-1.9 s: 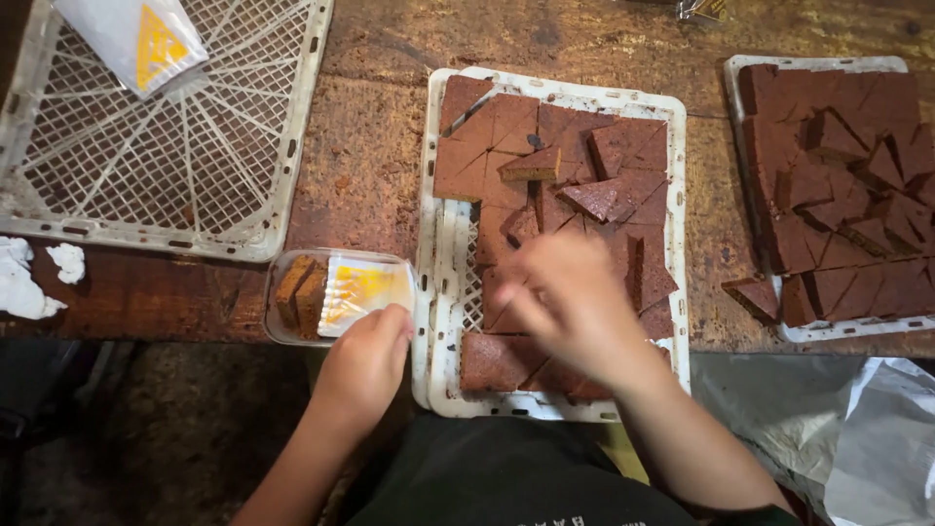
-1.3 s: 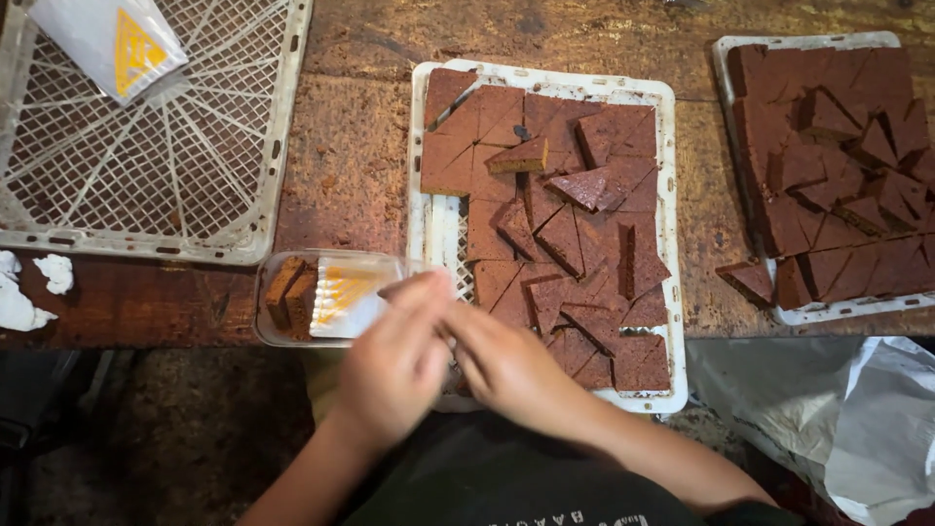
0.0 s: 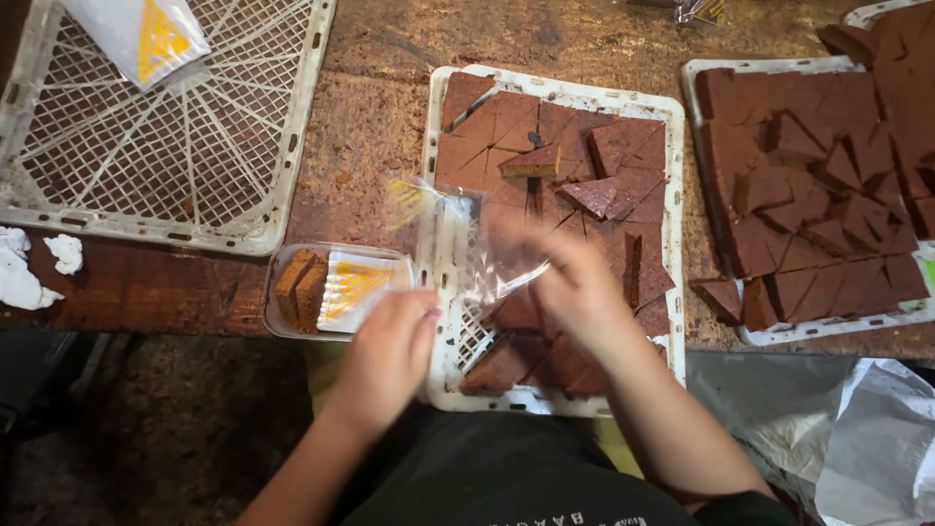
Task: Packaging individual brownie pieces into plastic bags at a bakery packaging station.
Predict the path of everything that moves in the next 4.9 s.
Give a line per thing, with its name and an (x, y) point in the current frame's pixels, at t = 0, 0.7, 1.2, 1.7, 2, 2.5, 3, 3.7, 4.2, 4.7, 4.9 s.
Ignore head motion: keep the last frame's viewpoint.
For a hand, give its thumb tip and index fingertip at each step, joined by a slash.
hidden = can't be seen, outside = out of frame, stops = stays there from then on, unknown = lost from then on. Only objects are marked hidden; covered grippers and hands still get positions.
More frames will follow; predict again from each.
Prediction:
triangular brownie piece: hidden (505, 200) (435, 282) hidden hidden hidden hidden hidden hidden hidden hidden
triangular brownie piece: hidden hidden (502, 244) (503, 223) (503, 213) (525, 311) (518, 304) (508, 312) hidden hidden hidden
triangular brownie piece: hidden hidden hidden hidden hidden (498, 278) (498, 278) (498, 278) (498, 278) (487, 280) (457, 308)
clear plastic bag with yellow logo: (416, 202) (416, 202) (416, 202) (420, 214) (438, 226) (425, 275) (430, 288) (463, 327) hidden hidden hidden
clear plastic bag with yellow logo: hidden (374, 282) (438, 279) hidden hidden hidden hidden hidden hidden hidden hidden
clear plastic bag with yellow logo: hidden hidden hidden hidden hidden hidden hidden hidden (370, 287) (382, 287) (411, 282)
left hand: (429, 319)/(438, 306) (397, 317)/(405, 301) (502, 361)/(541, 319) (453, 234)/(445, 219) (439, 236)/(443, 226) (418, 277)/(434, 263) (423, 275)/(405, 271) (448, 314)/(487, 275) (399, 329)/(407, 312) (401, 331)/(421, 293) (441, 309)/(463, 266)
right hand: (527, 263)/(499, 235) (518, 223)/(517, 216) (464, 319)/(449, 256) (508, 254)/(470, 223) (502, 241)/(501, 206) (526, 321)/(524, 296) (521, 309)/(520, 287) (557, 339)/(532, 314) (661, 222)/(720, 171) (502, 299)/(494, 271) (477, 338)/(442, 287)

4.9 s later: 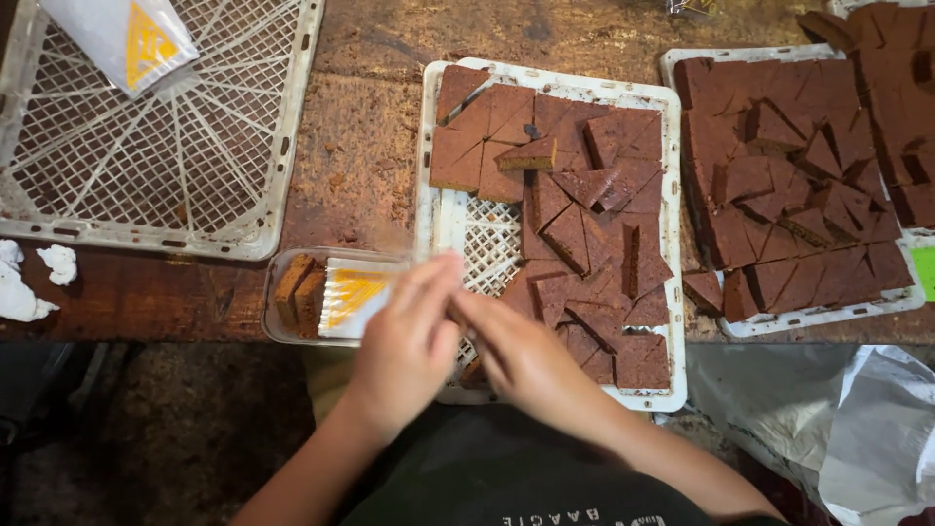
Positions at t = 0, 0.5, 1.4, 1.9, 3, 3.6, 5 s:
triangular brownie piece: (497, 361) (497, 361) (497, 361) (516, 317) hidden hidden hidden
triangular brownie piece: hidden hidden hidden hidden (543, 289) (489, 312) hidden
clear plastic bag with yellow logo: hidden (370, 292) (516, 169) hidden hidden hidden hidden
clear plastic bag with yellow logo: hidden hidden hidden hidden (375, 290) (505, 287) hidden
left hand: (439, 311)/(460, 267) (404, 337)/(401, 331) (431, 321)/(429, 297) (405, 334)/(412, 320) (412, 337)/(423, 326) (465, 348)/(489, 332) (379, 323)/(388, 308)
right hand: (477, 339)/(440, 288) (563, 285)/(522, 256) (570, 285)/(533, 206) (514, 328)/(518, 295) (545, 331)/(558, 324) (546, 301)/(538, 241) (593, 344)/(600, 310)

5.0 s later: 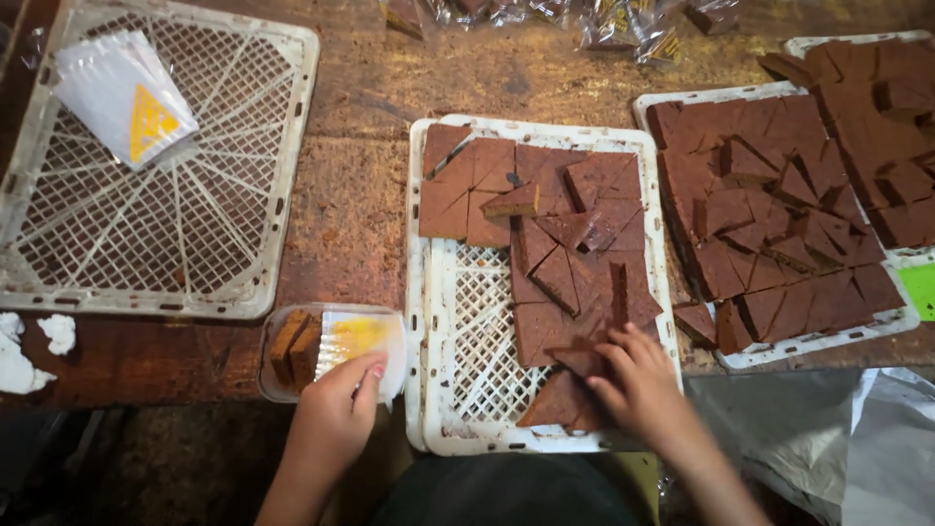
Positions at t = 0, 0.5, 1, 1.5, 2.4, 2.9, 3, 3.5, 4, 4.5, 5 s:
triangular brownie piece: (581, 359) (544, 355) (562, 398) hidden hidden hidden hidden hidden hidden hidden hidden
triangular brownie piece: hidden hidden hidden (564, 351) (452, 381) hidden hidden hidden hidden hidden hidden
triangular brownie piece: (551, 405) (551, 405) (551, 405) (551, 405) (551, 405) (551, 405) (535, 399) (451, 369) hidden hidden hidden
triangular brownie piece: hidden hidden hidden hidden (578, 384) (578, 384) (578, 384) (578, 384) (578, 384) (531, 378) (467, 359)
clear plastic bag with yellow logo: (365, 339) (398, 340) (552, 389) hidden hidden hidden hidden hidden hidden hidden hidden
clear plastic bag with yellow logo: hidden hidden hidden (366, 345) (399, 344) hidden hidden hidden hidden hidden hidden
clear plastic bag with yellow logo: hidden hidden hidden hidden hidden (367, 343) (367, 345) (397, 339) (629, 164) hidden hidden
clear plastic bag with yellow logo: hidden hidden hidden hidden hidden hidden hidden hidden (367, 347) (382, 342) (472, 350)
left hand: (375, 374)/(384, 358) (439, 390)/(463, 345) (460, 407)/(488, 385) (393, 388)/(398, 378) (416, 388)/(440, 341) (395, 383)/(394, 390) (398, 381)/(399, 376) (428, 385)/(452, 327) (384, 394)/(401, 380) (400, 389)/(425, 352) (506, 418)/(524, 389)
right hand: (590, 382)/(595, 347) (558, 365)/(589, 340) (588, 382)/(549, 361) (584, 370)/(582, 356) (479, 402)/(445, 383) (575, 385)/(510, 344) (613, 429)/(496, 396) (498, 400)/(462, 370) (711, 342)/(724, 290) (532, 402)/(533, 357) (483, 389)/(469, 333)

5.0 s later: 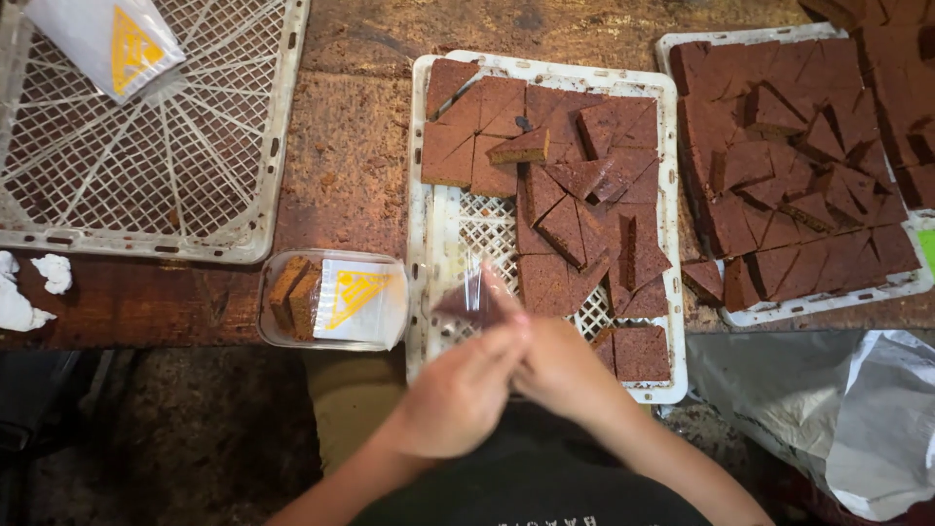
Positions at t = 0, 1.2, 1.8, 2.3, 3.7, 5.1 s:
triangular brownie piece: hidden hidden (555, 349) (491, 309) hidden hidden
clear plastic bag with yellow logo: hidden hidden (369, 290) (403, 293) hidden hidden
left hand: (508, 364)/(527, 336) (401, 326)/(418, 275) (392, 332)/(388, 342) (455, 339)/(479, 302) (510, 366)/(540, 325) (409, 337)/(432, 288)
right hand: (486, 336)/(472, 280) (500, 338)/(479, 307) (565, 327)/(559, 296) (517, 350)/(493, 308) (505, 335)/(484, 275) (492, 357)/(442, 341)

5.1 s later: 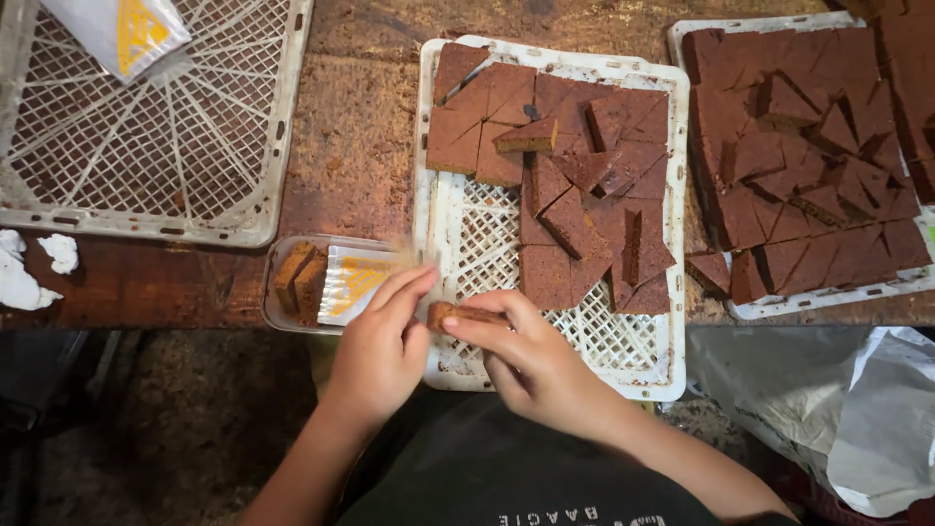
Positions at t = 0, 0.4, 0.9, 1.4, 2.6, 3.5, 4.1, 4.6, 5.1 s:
triangular brownie piece: hidden hidden (566, 220) (540, 229) hidden hidden hidden hidden hidden
triangular brownie piece: hidden hidden hidden hidden (534, 280) (530, 222) hidden hidden hidden
triangular brownie piece: hidden hidden hidden hidden hidden (561, 323) (561, 292) (565, 244) hidden
clear plastic bag with yellow logo: (397, 270) (425, 264) hidden hidden hidden hidden hidden hidden hidden
clear plastic bag with yellow logo: hidden hidden hidden hidden (370, 284) (532, 247) hidden hidden hidden
clear plastic bag with yellow logo: hidden hidden hidden hidden hidden hidden (374, 280) (556, 276) hidden
left hand: (411, 323)/(435, 274) (428, 328)/(450, 262) (395, 335)/(405, 312) (400, 317)/(395, 316) (394, 315)/(399, 310) (427, 309)/(431, 292) (406, 319)/(419, 286) (438, 316)/(455, 296) (390, 316)/(399, 313)
right hand: (495, 343)/(445, 326) (487, 341)/(469, 332) (629, 210)/(636, 166) (533, 265)/(547, 237) (523, 301)/(542, 259) (593, 254)/(554, 227) (565, 310)/(567, 269) (615, 300)/(565, 238) (614, 285)/(643, 277)

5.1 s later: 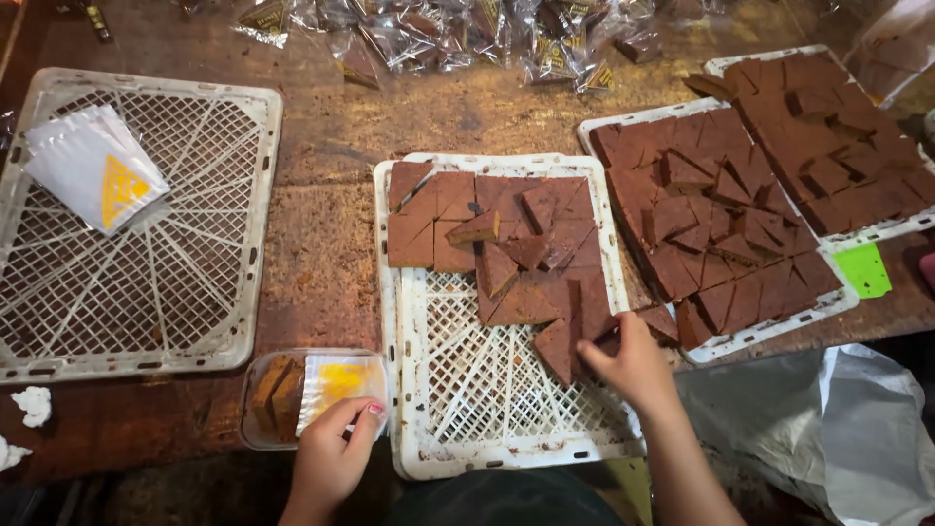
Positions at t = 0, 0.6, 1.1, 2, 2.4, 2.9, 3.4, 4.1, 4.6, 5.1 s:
triangular brownie piece: (602, 342) (556, 364) (446, 414) hidden hidden hidden hidden hidden hidden hidden
triangular brownie piece: hidden hidden (573, 355) (554, 354) (570, 338) (486, 392) hidden hidden hidden hidden
triangular brownie piece: hidden hidden hidden (545, 302) (545, 302) (545, 302) (538, 301) (477, 365) (440, 394) hidden
clear plastic bag with yellow logo: (348, 386) (349, 378) (374, 364) hidden hidden hidden hidden hidden hidden hidden
clear plastic bag with yellow logo: hidden hidden hidden (345, 375) (350, 392) (461, 381) hidden hidden hidden hidden
clear plastic bag with yellow logo: hidden hidden hidden hidden hidden hidden (351, 378) (394, 337) (419, 375) hidden
left hand: (373, 412)/(382, 408) (375, 401)/(383, 397) (424, 410)/(437, 362) (381, 404)/(370, 401) (356, 405)/(354, 410) (451, 435)/(483, 381) (385, 416)/(370, 422) (433, 423)/(456, 354) (422, 406)/(452, 360) (367, 417)/(368, 393)
right hand: (576, 348)/(601, 336) (560, 390)/(548, 354) (448, 429)/(428, 412) (550, 372)/(545, 363) (587, 349)/(577, 345) (475, 410)/(479, 402) (554, 325)/(549, 310) (505, 378)/(492, 372) (470, 415)/(453, 410) (582, 324)/(566, 311)

